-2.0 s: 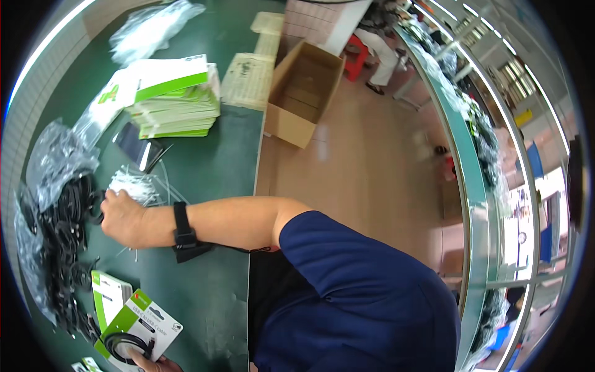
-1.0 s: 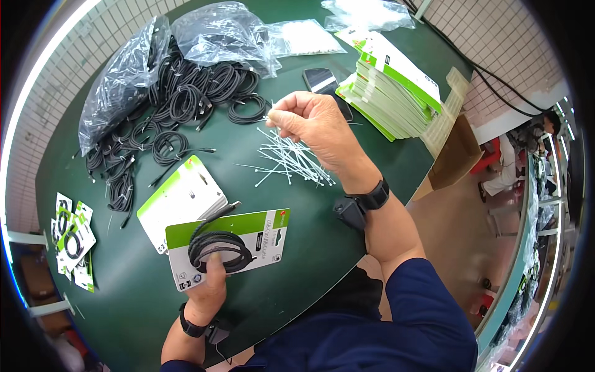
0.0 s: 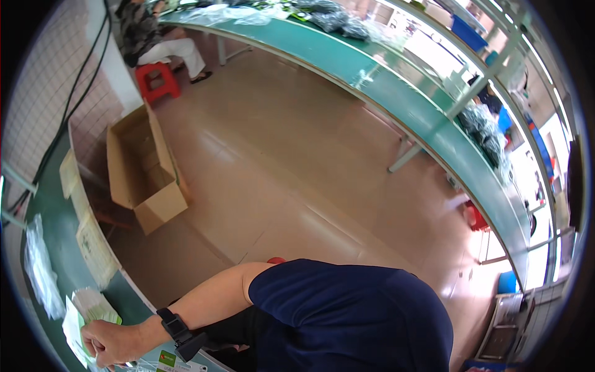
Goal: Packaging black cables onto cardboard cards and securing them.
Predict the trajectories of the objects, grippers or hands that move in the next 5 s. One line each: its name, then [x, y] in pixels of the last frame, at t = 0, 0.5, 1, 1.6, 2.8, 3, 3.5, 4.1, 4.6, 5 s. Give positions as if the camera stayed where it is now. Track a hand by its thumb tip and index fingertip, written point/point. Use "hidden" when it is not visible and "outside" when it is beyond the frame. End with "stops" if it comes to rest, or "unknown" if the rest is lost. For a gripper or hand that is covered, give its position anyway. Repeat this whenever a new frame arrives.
green and white card with coiled black cable: [180, 365] [170, 328] outside outside outside outside outside outside outside outside
right hand: [103, 358]/[105, 352] [114, 331]/[121, 332] [129, 365]/[121, 366] outside outside outside outside outside outside outside

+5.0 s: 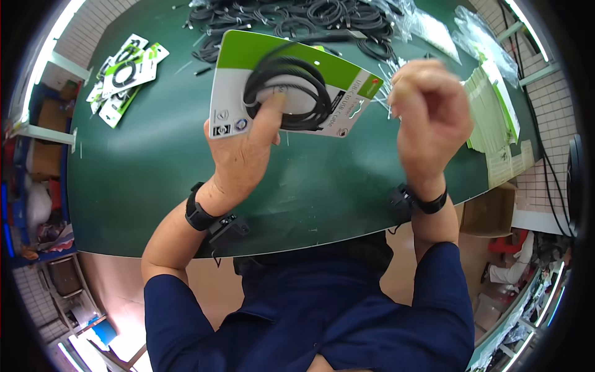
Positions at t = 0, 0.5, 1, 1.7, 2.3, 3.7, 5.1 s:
green and white card with coiled black cable: [290, 88] [308, 57] [310, 55] [319, 58] [312, 62] [311, 54] [317, 51]
white zip tie: [329, 141] [319, 125] [308, 109] [327, 138] [309, 131] [313, 151] [329, 115]
left hand: [286, 101]/[279, 86] [288, 58]/[276, 39] [293, 56]/[276, 36] [314, 64]/[301, 48] [312, 73]/[303, 60] [298, 63]/[286, 42] [313, 65]/[304, 45]
right hand: [382, 87]/[401, 69] [323, 112]/[320, 107] [313, 130]/[314, 125] [328, 105]/[326, 98] [322, 106]/[319, 99] [308, 124]/[313, 122] [341, 121]/[337, 121]

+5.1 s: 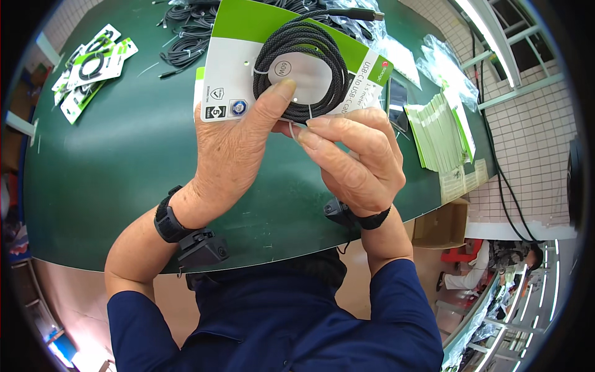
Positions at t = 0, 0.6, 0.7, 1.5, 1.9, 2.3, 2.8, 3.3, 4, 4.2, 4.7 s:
green and white card with coiled black cable: [293, 67] [295, 70] [294, 70] [295, 72] [300, 80] [298, 79] [316, 98] [317, 114] [320, 113] [320, 113] [310, 129]
white zip tie: [296, 132] [305, 133] [303, 133] [299, 133] [295, 136] [295, 129] [299, 141] [298, 150] [297, 141] [295, 141] hidden
left hand: [288, 81]/[280, 60] [295, 88]/[289, 70] [294, 87]/[288, 69] [298, 97]/[298, 88] [292, 105]/[293, 99] [290, 108]/[289, 91] [304, 111]/[297, 74] [307, 121]/[299, 83] [307, 120]/[302, 84] [306, 123]/[302, 87] [302, 141]/[307, 116]
right hand: [305, 139]/[304, 139] [310, 127]/[316, 125] [310, 127]/[317, 124] [309, 118]/[311, 115] [307, 128]/[306, 121] [305, 120]/[304, 116] [361, 104]/[351, 90] [348, 132]/[328, 112] [304, 148]/[296, 114] [301, 149]/[294, 113] [317, 96]/[314, 97]

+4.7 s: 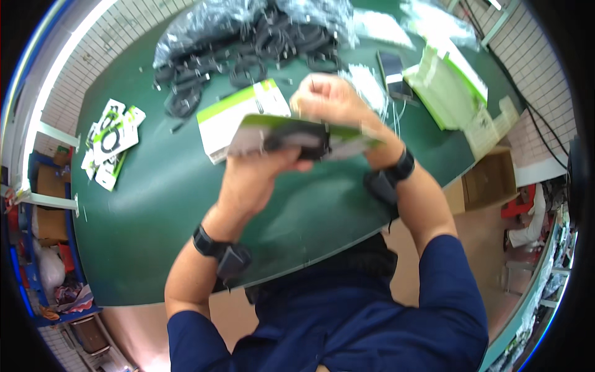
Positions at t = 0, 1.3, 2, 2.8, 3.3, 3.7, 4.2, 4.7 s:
green and white card with coiled black cable: [299, 138] [266, 155] [269, 159] [272, 160] [279, 158] [284, 159] [295, 165] [304, 178]
white zip tie: hidden [269, 178] [269, 174] [270, 174] [271, 175] [274, 176] [278, 151] [288, 161]
white zip tie: hidden hidden hidden hidden [333, 119] [327, 119] [330, 101] [319, 106]
left hand: [295, 152]/[294, 127] [245, 155]/[231, 120] [259, 168]/[254, 144] [257, 168]/[256, 159] [255, 170]/[254, 166] [257, 169]/[255, 165] [265, 171]/[265, 172] [278, 185]/[276, 183]
right hand: [298, 105]/[298, 107] [297, 138]/[290, 126] [281, 155]/[281, 144] [285, 154]/[285, 145] [338, 109]/[339, 103] [340, 117]/[342, 113] [336, 103]/[337, 99] [312, 93]/[313, 93]

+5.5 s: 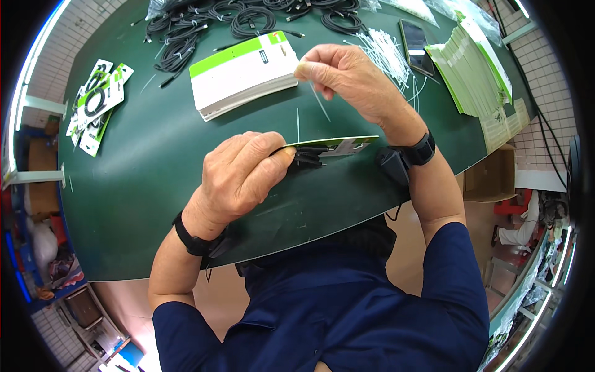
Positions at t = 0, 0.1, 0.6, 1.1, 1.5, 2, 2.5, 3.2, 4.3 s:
green and white card with coiled black cable: [316, 150] [318, 151] [320, 147] [319, 146] [319, 145] [318, 144] [319, 144] [291, 149] [298, 156]
white zip tie: [298, 126] [300, 126] [299, 160] [298, 160] [298, 160] [302, 162] [305, 165] [304, 168] [309, 173]
white zip tie: [316, 95] [310, 89] [298, 101] [296, 104] [292, 110] [301, 157] [296, 139] [272, 98] [275, 97]
left hand: [283, 158]/[285, 151] [285, 156]/[284, 148] [288, 151]/[284, 147] [288, 150]/[281, 149] [287, 152]/[281, 149] [285, 148]/[284, 147] [288, 148]/[284, 148] [273, 134]/[272, 124] [276, 138]/[276, 128]
right hand: [301, 65]/[302, 77] [304, 67]/[303, 78] [294, 70]/[297, 76] [291, 81]/[296, 87] [286, 97]/[291, 103] [289, 118]/[289, 120] [291, 131]/[284, 129] [295, 126]/[289, 104] [281, 112]/[282, 101]

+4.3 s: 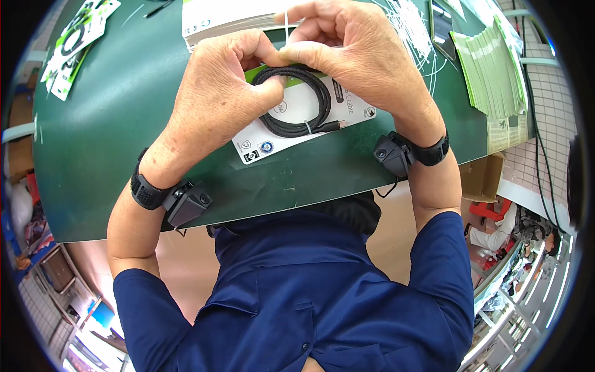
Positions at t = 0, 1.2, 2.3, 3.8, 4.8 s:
green and white card with coiled black cable: [299, 104] [303, 113] [298, 103] [287, 88] [289, 91]
white zip tie: [309, 127] [316, 135] [312, 127] [305, 114] [308, 119]
white zip tie: [286, 28] [295, 54] [326, 81] [294, 43] [296, 46]
left hand: [275, 79]/[276, 67] [284, 85]/[289, 73] [273, 75]/[278, 64] [259, 62]/[285, 39] [259, 64]/[284, 43]
right hand: [291, 46]/[294, 36] [295, 28]/[316, 26] [318, 66]/[289, 51] [302, 63]/[317, 66] [304, 63]/[313, 68]

